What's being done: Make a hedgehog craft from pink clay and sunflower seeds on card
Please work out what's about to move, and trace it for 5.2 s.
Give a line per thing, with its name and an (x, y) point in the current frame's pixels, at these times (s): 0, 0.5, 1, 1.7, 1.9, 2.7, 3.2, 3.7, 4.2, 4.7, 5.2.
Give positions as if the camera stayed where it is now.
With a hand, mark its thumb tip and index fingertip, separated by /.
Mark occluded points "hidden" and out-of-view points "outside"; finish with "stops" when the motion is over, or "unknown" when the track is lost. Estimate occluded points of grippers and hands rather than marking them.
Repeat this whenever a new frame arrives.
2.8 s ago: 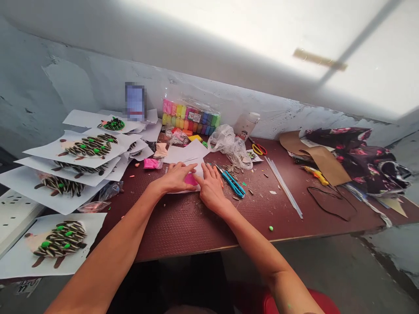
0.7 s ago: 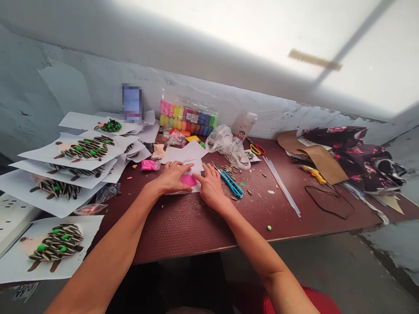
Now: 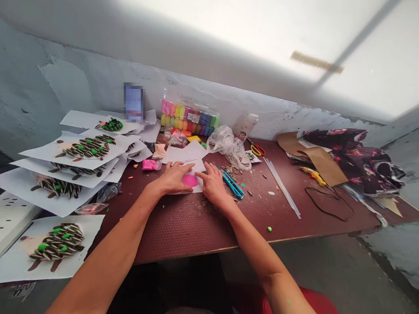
left hand: (191, 189)/(196, 166) (191, 189)/(195, 166) (191, 189)/(194, 166) (191, 189)/(194, 166) (190, 190)/(194, 166) (190, 191)/(193, 168) (181, 188)/(191, 168) (179, 191)/(192, 171) (178, 191)/(192, 170) (179, 191)/(193, 169) (178, 171)/(188, 159)
right hand: (203, 180)/(193, 173) (202, 187)/(194, 179) (208, 187)/(195, 178) (207, 188)/(194, 181) (207, 189)/(194, 183) (203, 191)/(189, 187) (204, 189)/(189, 185) (198, 190)/(182, 187) (196, 187)/(181, 182) (199, 186)/(182, 180) (205, 179)/(195, 176)

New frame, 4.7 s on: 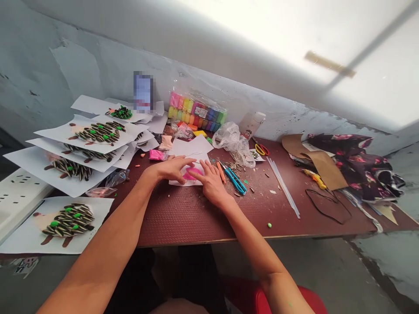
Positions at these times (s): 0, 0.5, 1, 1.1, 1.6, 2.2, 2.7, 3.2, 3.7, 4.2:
left hand: (184, 183)/(198, 162) (184, 163)/(194, 152) (178, 153)/(185, 150) (173, 154)/(180, 152) (167, 157)/(172, 157) (172, 163)/(177, 160) (172, 163)/(177, 162) (171, 161)/(176, 161) (169, 160)/(174, 160) (169, 158)/(174, 158)
right hand: (203, 180)/(187, 172) (210, 174)/(200, 170) (207, 173)/(205, 176) (209, 173)/(208, 176) (203, 178)/(205, 185) (203, 179)/(197, 173) (209, 177)/(200, 170) (204, 177)/(199, 171) (204, 182)/(197, 176) (202, 177)/(198, 175)

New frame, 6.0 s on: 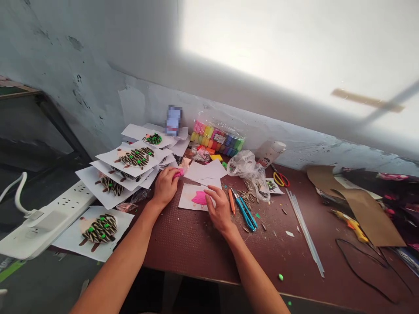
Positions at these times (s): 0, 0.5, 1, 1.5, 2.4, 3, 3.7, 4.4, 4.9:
small packet of pink clay: (179, 173) (198, 173) (193, 176) (190, 184) (179, 172) hidden hidden (171, 174) (171, 174)
small packet of black clay: hidden hidden hidden hidden hidden hidden (195, 157) (195, 179) (192, 183)
left hand: (178, 175)/(182, 172) (195, 177)/(195, 164) (195, 178)/(194, 172) (197, 182)/(197, 179) (175, 174)/(181, 163) (176, 175)/(185, 170) (187, 169)/(188, 166) (198, 180)/(200, 180) (198, 180)/(198, 182)
right hand: (207, 195)/(201, 193) (203, 175)/(203, 183) (205, 177)/(206, 187) (196, 181)/(197, 190) (193, 170)/(191, 176) (181, 158)/(182, 158) (200, 157)/(203, 162) (204, 174)/(200, 177) (202, 177)/(199, 183)

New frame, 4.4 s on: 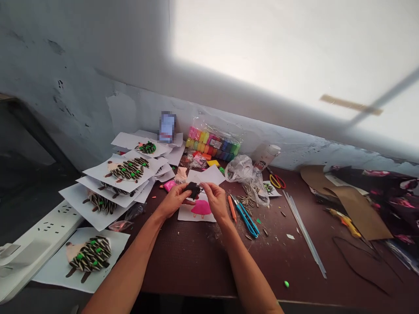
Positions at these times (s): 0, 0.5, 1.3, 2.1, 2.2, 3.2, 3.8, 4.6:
small packet of black clay: (193, 189) (191, 193) (189, 195) (189, 195) (189, 195) (188, 196) (187, 196) (182, 192)
left hand: (197, 190)/(199, 189) (197, 190)/(197, 191) (197, 191)/(196, 192) (197, 192)/(194, 192) (198, 192)/(194, 193) (198, 193)/(193, 195) (198, 194)/(194, 196) (189, 187)/(188, 190)
right hand: (203, 184)/(199, 186) (201, 186)/(198, 193) (198, 192)/(204, 194) (196, 193)/(195, 191) (196, 193)/(195, 193) (196, 193)/(193, 194) (195, 193)/(193, 195) (200, 195)/(197, 198)

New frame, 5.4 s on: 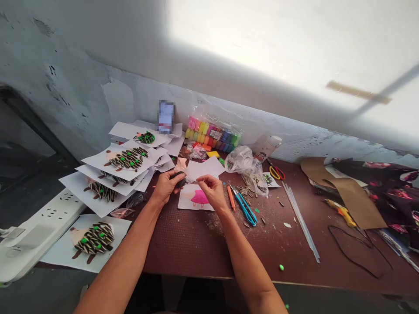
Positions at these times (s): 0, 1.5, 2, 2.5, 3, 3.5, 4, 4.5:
small packet of black clay: (179, 180) (181, 181) (178, 183) (177, 185) (177, 190) stops
left hand: (189, 174)/(185, 176) (188, 169)/(187, 174) (186, 168)/(186, 175) (183, 168)/(185, 176) (185, 181)/(185, 184) stops
right hand: (198, 181)/(195, 182) (202, 181)/(204, 191) (199, 189)/(198, 192) (200, 191)/(197, 192) (197, 192)/(194, 194) (193, 193)/(191, 195) (197, 195)/(190, 192) (195, 191)/(192, 194)

